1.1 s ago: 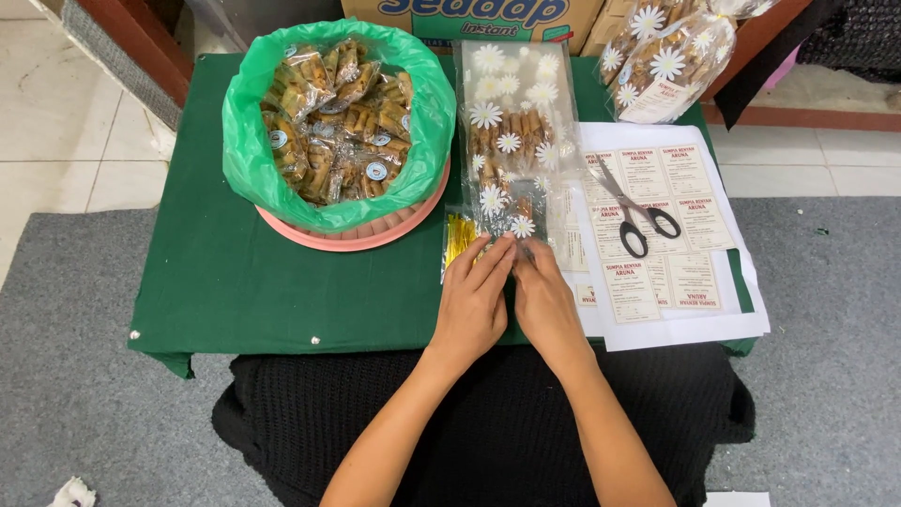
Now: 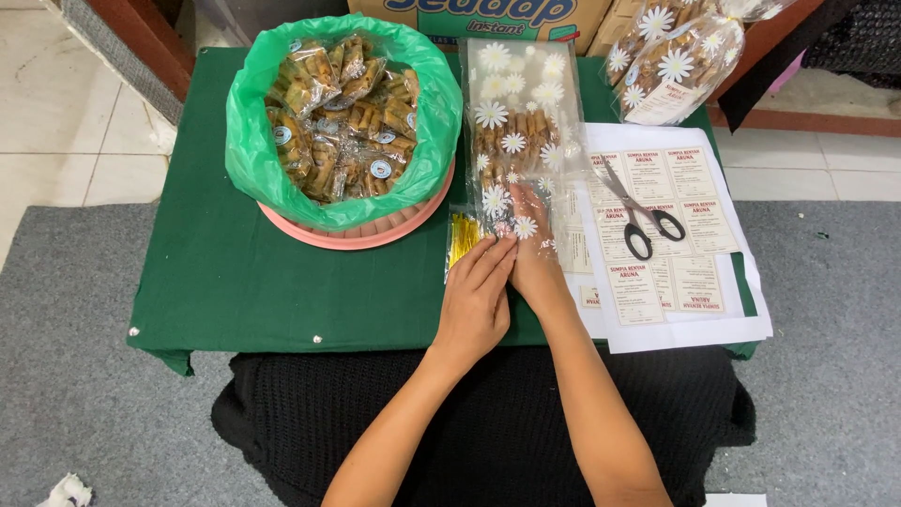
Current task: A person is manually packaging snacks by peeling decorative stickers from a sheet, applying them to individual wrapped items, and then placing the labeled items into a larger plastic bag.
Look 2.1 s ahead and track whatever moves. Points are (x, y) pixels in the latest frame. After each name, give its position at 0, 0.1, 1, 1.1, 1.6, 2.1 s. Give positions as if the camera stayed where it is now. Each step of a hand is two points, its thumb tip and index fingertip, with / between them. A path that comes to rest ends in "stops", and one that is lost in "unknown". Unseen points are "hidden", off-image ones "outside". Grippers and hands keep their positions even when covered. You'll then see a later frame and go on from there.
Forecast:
left hand: (500, 278)/(517, 248) (499, 278)/(516, 247) (499, 278)/(522, 249) (498, 281)/(523, 256) (476, 258)/(491, 238) (340, 155)/(344, 150)
right hand: (502, 232)/(513, 180) (502, 229)/(510, 180) (507, 231)/(531, 176) (510, 244)/(532, 189) (497, 277)/(487, 267) (389, 147)/(372, 138)

